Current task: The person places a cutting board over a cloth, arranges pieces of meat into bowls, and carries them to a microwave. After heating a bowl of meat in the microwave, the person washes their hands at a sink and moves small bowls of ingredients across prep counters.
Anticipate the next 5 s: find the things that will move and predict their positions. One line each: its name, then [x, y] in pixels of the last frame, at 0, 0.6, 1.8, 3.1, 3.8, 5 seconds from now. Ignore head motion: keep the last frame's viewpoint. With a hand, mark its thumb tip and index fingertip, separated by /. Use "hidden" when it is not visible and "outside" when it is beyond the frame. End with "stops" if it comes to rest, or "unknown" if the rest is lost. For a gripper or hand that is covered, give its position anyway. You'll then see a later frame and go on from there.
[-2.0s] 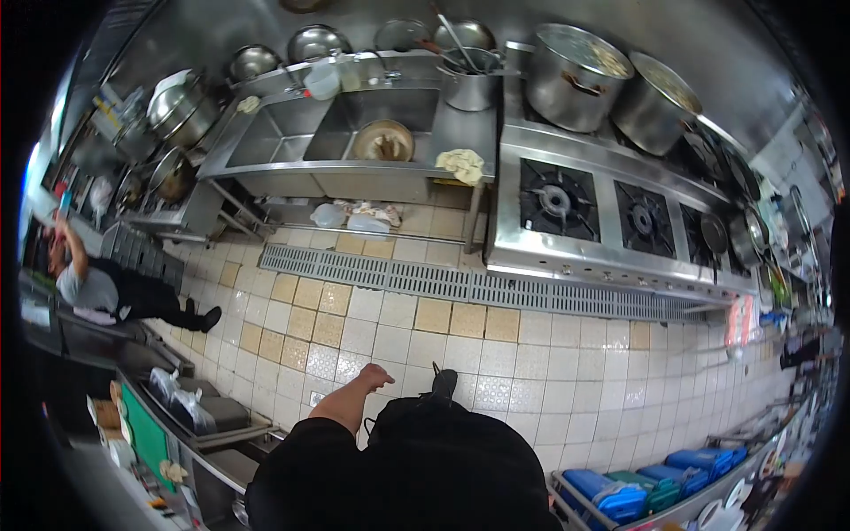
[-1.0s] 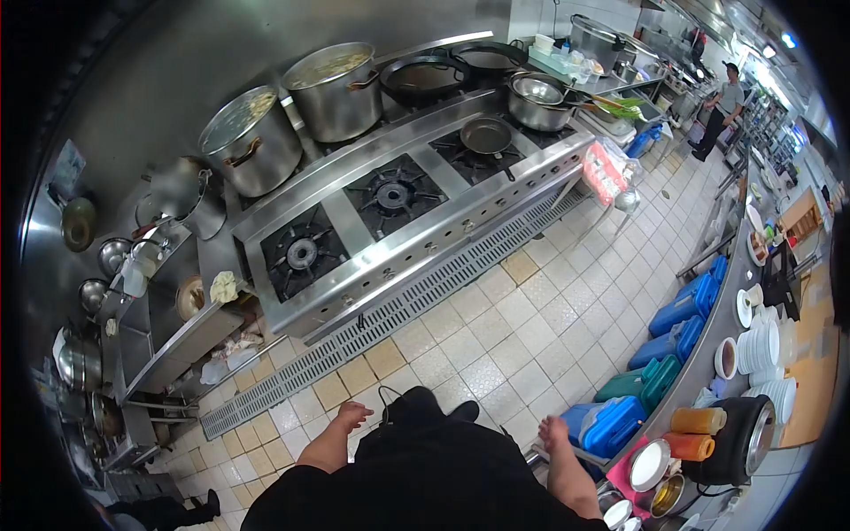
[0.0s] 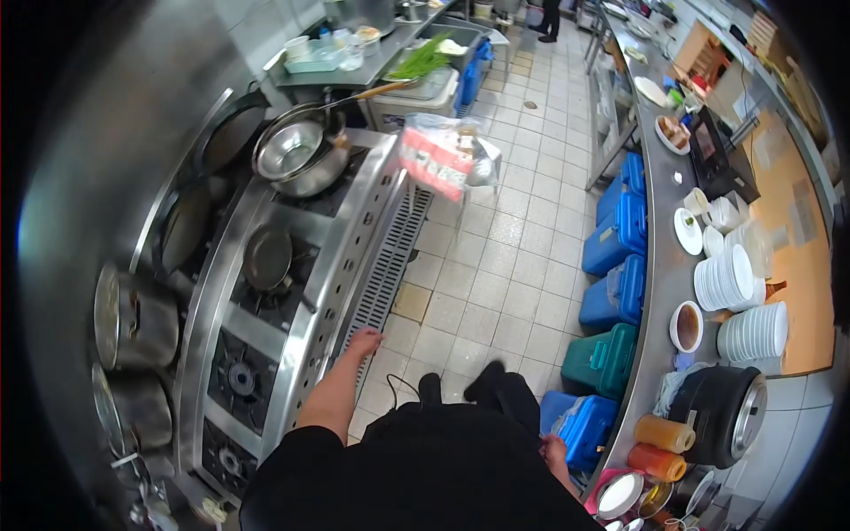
left hand: [386, 337]/[382, 339] [437, 303]/[431, 308] [502, 134]/[501, 140] [525, 36]/[525, 36] [532, 11]/[532, 11] outside
right hand: [548, 439]/[544, 440] [610, 297]/[608, 301] [613, 139]/[612, 141] [601, 67]/[601, 69] [595, 12]/[593, 14] [600, 2]/[600, 4]

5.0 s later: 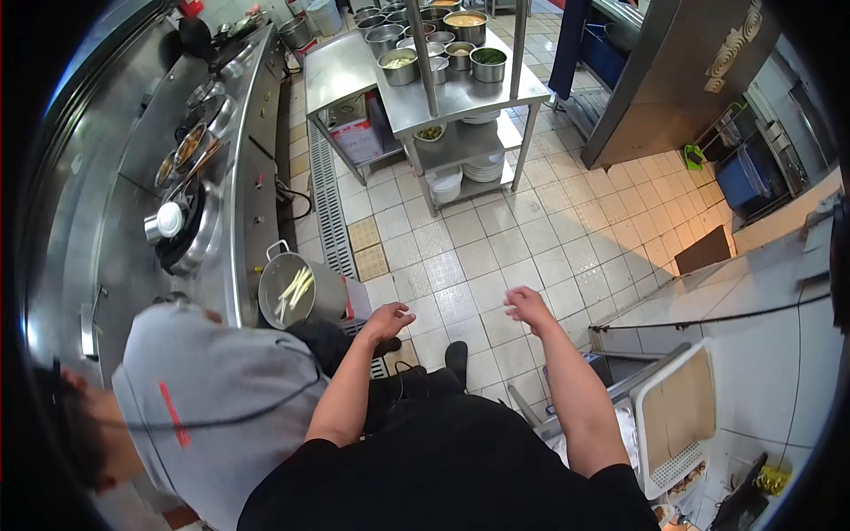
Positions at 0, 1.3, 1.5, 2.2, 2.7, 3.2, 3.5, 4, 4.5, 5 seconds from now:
left hand: [415, 317]/[408, 310] [554, 106]/[545, 106] [576, 79]/[569, 79] [569, 34]/[559, 36] outside outside outside outside outside outside
right hand: [509, 294]/[508, 296] [595, 112]/[594, 117] [638, 168]/[637, 167] [576, 65]/[576, 68] [533, 17]/[533, 19] outside outside outside outside outside

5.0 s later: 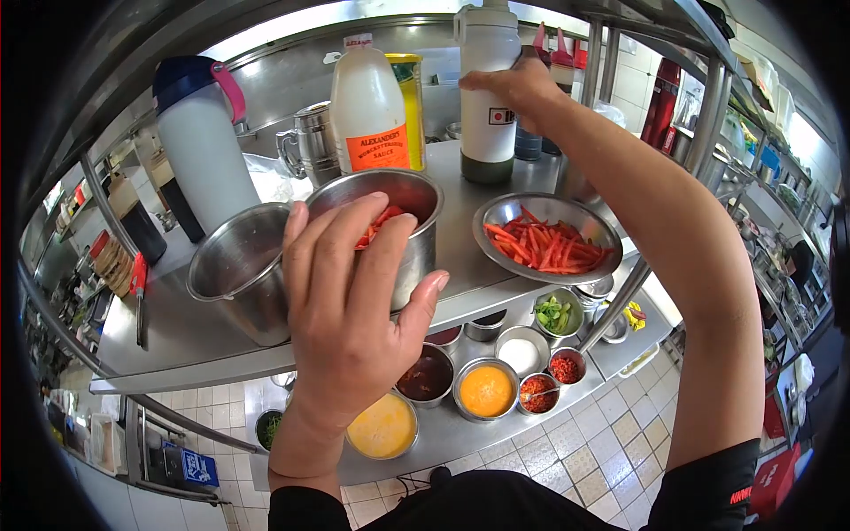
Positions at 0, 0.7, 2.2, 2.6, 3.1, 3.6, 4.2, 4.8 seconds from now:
steel cup of red onion pieces: [247, 269] [249, 273] [198, 352] [634, 377] [708, 367] [732, 328] [754, 346] [774, 377]
steel pot of chopped tomatoes: [392, 228] [371, 239] [371, 239] [371, 239] hidden hidden hidden hidden
steel dish of red pepper strips: [547, 239] [535, 234] [515, 220] [515, 220] hidden hidden hidden hidden
left hand: [424, 277]/[408, 221] [276, 326]/[209, 296] [238, 419]/[177, 408] [614, 407]/[617, 396] [694, 382]/[699, 370] [720, 336]/[725, 326] [747, 349]/[752, 342] [769, 372]/[774, 367]
right hand: [470, 82]/[489, 71] [585, 280]/[582, 258] [658, 321]/[659, 294] [700, 408]/[685, 370] [697, 381]/[695, 381] [719, 342]/[717, 344] [741, 347]/[739, 349] [767, 371]/[765, 371]

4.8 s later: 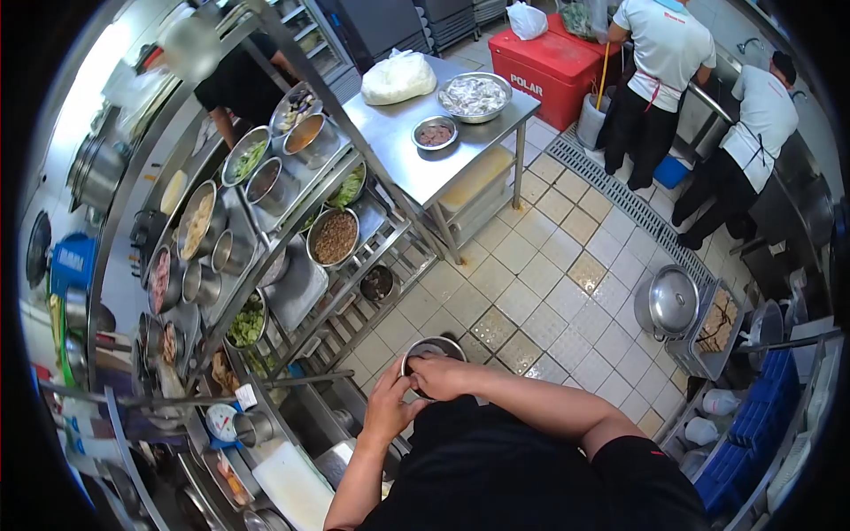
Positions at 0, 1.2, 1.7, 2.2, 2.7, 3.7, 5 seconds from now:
steel cup of red onion pieces: [432, 358] [423, 42] [390, 46] [393, 52] [374, 98] [371, 89] [370, 114]
left hand: [425, 400]/[413, 388] [405, 150]/[380, 138] [408, 174]/[393, 181] [423, 190]/[408, 199] [426, 241]/[404, 250] [432, 243]/[411, 253] [384, 123]/[376, 134]
right hand: [416, 379]/[413, 367] [426, 52]/[437, 51] [395, 46]/[404, 48] [405, 60]/[412, 53] [386, 107]/[390, 98] [413, 94]/[411, 86] [575, 63]/[573, 61]

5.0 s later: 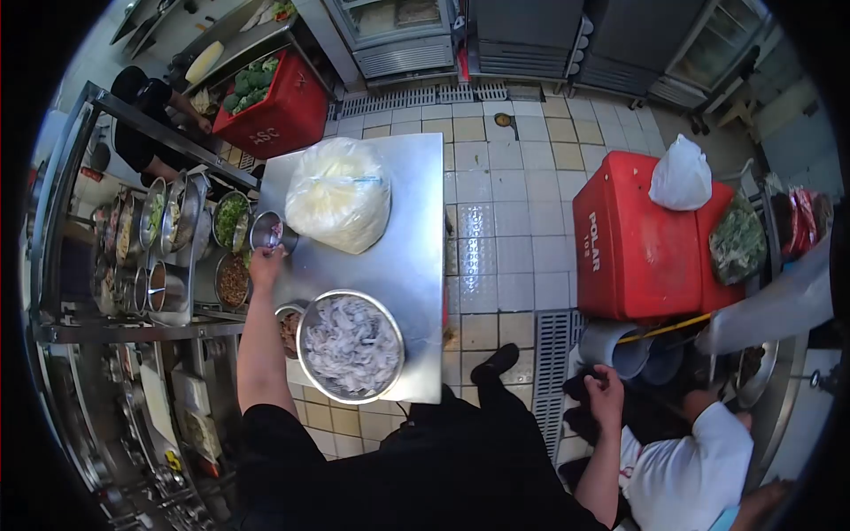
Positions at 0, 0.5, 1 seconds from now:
right hand: [590, 380]/[598, 369] [619, 244]/[621, 226] [641, 245]/[642, 244]

